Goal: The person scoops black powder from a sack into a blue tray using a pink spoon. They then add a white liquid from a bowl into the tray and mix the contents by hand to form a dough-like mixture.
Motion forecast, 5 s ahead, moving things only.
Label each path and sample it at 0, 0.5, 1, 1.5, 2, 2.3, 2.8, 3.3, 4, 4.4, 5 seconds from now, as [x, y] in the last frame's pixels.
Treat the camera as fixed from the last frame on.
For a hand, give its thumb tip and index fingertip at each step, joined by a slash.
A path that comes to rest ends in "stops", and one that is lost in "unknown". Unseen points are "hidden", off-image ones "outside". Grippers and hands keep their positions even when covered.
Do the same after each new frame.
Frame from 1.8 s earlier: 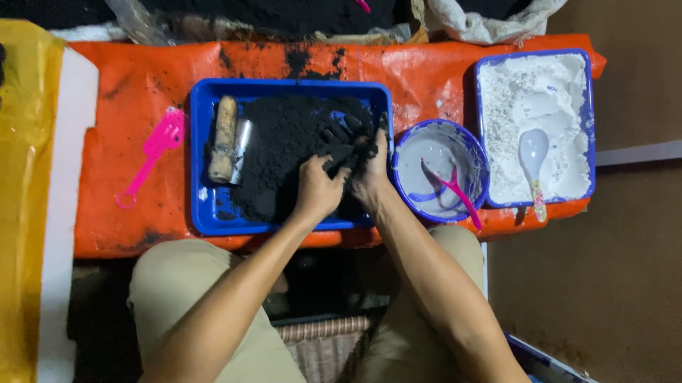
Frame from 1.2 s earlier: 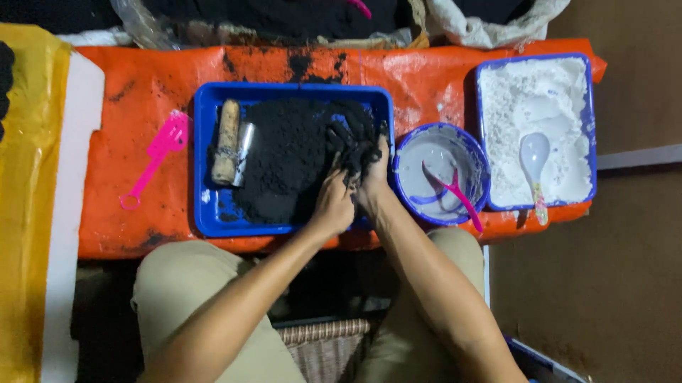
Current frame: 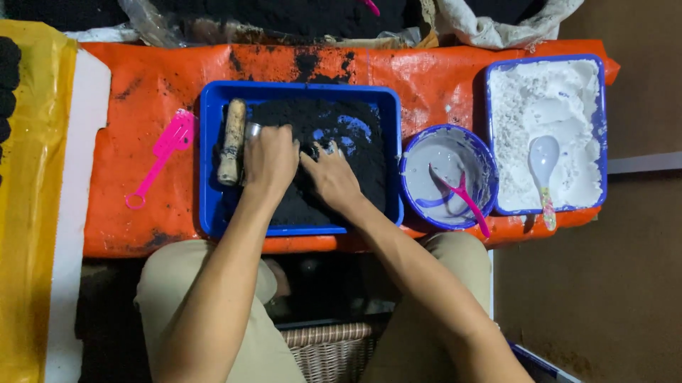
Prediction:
left hand: [296, 142]/[287, 131] [316, 153]/[305, 133] [328, 152]/[317, 143] [329, 140]/[314, 140] [339, 152]/[330, 148] [305, 142]/[297, 131] [315, 173]/[298, 151] [317, 170]/[311, 168] [314, 139]/[308, 134] [311, 136]/[299, 132] [329, 164]/[317, 144]
right hand: [306, 170]/[295, 151] [318, 152]/[311, 141] [318, 166]/[320, 167] [324, 173]/[312, 167] [321, 179]/[317, 179] [348, 190]/[337, 153] [326, 167]/[320, 157] [353, 161]/[347, 124] [346, 164]/[353, 136] [320, 171]/[314, 154] [344, 158]/[338, 137]

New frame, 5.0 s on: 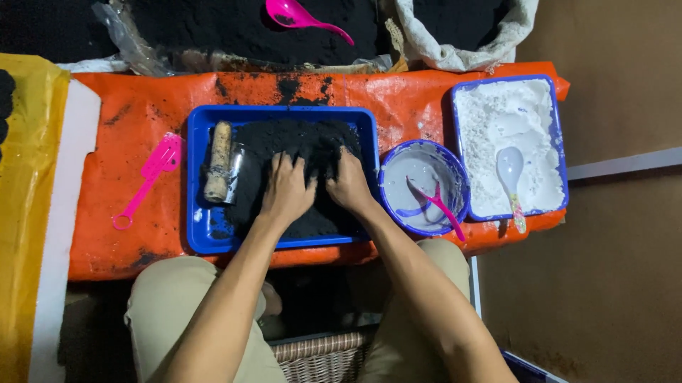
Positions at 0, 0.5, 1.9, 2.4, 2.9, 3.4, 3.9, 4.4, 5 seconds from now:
left hand: [315, 179]/[302, 160] [325, 170]/[317, 175] [271, 164]/[260, 160] [267, 148]/[249, 144] [293, 171]/[285, 151] [295, 180]/[280, 160] [310, 156]/[297, 147] [329, 184]/[311, 161] [324, 183]/[325, 180]
right hand: [327, 172]/[321, 153] [331, 166]/[329, 160] [314, 175]/[306, 167] [278, 187]/[275, 174] [331, 192]/[328, 147] [323, 161]/[315, 151] [324, 164]/[320, 162] [340, 147]/[333, 155] [340, 155]/[318, 161]

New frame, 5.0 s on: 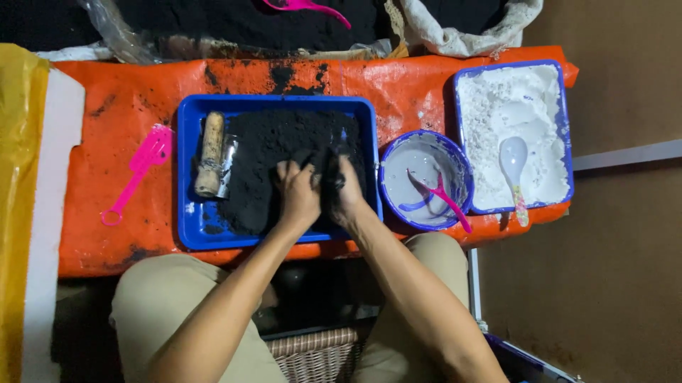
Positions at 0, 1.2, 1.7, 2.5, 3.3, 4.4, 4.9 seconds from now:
left hand: [317, 176]/[318, 173] [322, 168]/[302, 177] [301, 173]/[307, 178] [285, 143]/[281, 150] [263, 161]/[255, 170] [279, 224]/[268, 173] [284, 182]/[280, 164]
right hand: [333, 146]/[310, 152] [327, 170]/[315, 160] [314, 171]/[315, 139] [307, 157]/[307, 157] [316, 157]/[314, 146] [314, 200]/[322, 151] [307, 173]/[312, 163]

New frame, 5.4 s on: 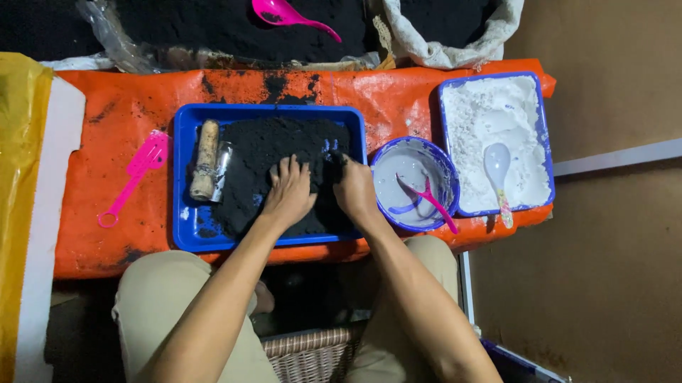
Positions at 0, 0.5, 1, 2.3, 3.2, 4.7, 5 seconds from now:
pink spoon coated in white paste: [426, 195] [426, 195] [426, 195] [426, 195] [426, 195] [447, 179] [435, 186]
left hand: [317, 189]/[305, 163] [311, 182]/[309, 176] [306, 159]/[304, 155] [277, 158]/[278, 155] [295, 188]/[295, 170] [290, 172]/[281, 164] [290, 174]/[280, 168]
right hand: [339, 180]/[336, 166] [330, 180]/[327, 157] [327, 156]/[319, 168] [318, 194]/[319, 162] [316, 167]/[312, 163] [480, 189]/[467, 191] [465, 202]/[455, 196]

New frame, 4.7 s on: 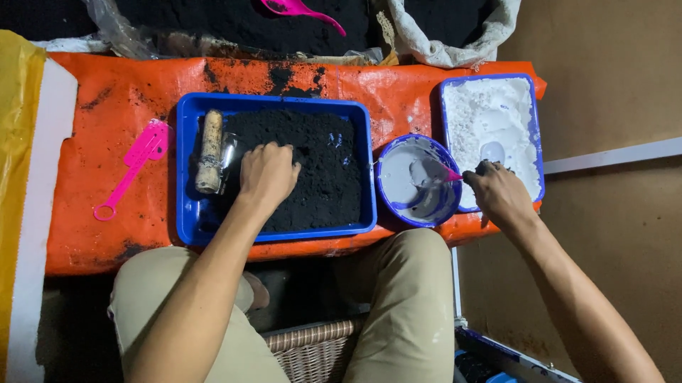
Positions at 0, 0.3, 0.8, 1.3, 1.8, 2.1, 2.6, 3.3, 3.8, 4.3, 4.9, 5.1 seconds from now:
pink spoon coated in white paste: [449, 174] [438, 181] [419, 190] [417, 184] [433, 182] [458, 173] [493, 166] [491, 173] [486, 177] [486, 174] [375, 162] [343, 163]
left hand: [298, 165]/[287, 157] [297, 167]/[286, 161] [291, 171]/[287, 154] [289, 178]/[286, 159] [289, 176]/[286, 158] [290, 175]/[286, 158] [294, 177]/[283, 157] [295, 175]/[283, 159] [290, 175]/[282, 156] [290, 173]/[283, 156] [265, 142]/[258, 128] [270, 144]/[261, 133]
right hand: [483, 185]/[470, 186] [470, 196]/[460, 190] [449, 213]/[436, 196] [442, 201]/[433, 189] [455, 206]/[451, 190] [478, 200]/[476, 186] [515, 196]/[512, 183] [508, 196]/[501, 193] [501, 200]/[494, 200] [499, 199]/[495, 194] [400, 177]/[399, 177] [383, 197]/[373, 173]

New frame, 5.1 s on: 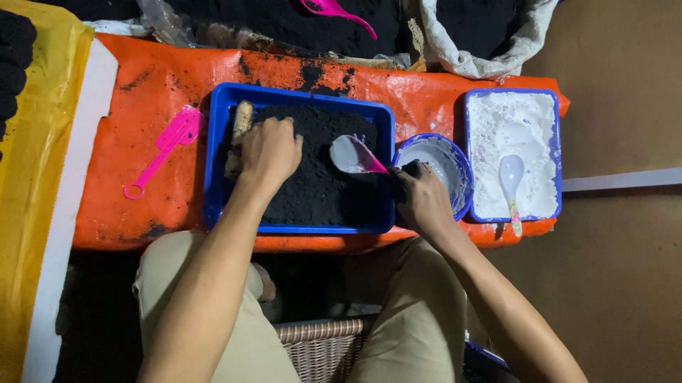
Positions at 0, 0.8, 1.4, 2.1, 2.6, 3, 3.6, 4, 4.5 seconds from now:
pink spoon coated in white paste: [369, 163] [368, 161] [369, 162] [368, 171] [374, 180] [372, 173] [376, 169] [377, 170] [369, 178]
left hand: [299, 138]/[290, 127] [296, 143]/[293, 126] [334, 165]/[304, 117] [354, 175]/[329, 124] [350, 170]/[331, 126] [333, 163]/[312, 122] [316, 165]/[303, 148] [313, 164]/[307, 151] [309, 161]/[302, 147]
right hand: [404, 200]/[397, 175] [400, 193]/[400, 192] [400, 211]/[399, 186] [403, 218]/[395, 190] [405, 227]/[394, 201] [400, 226]/[392, 190] [402, 225]/[394, 190] [404, 230]/[397, 191] [398, 231]/[390, 197]

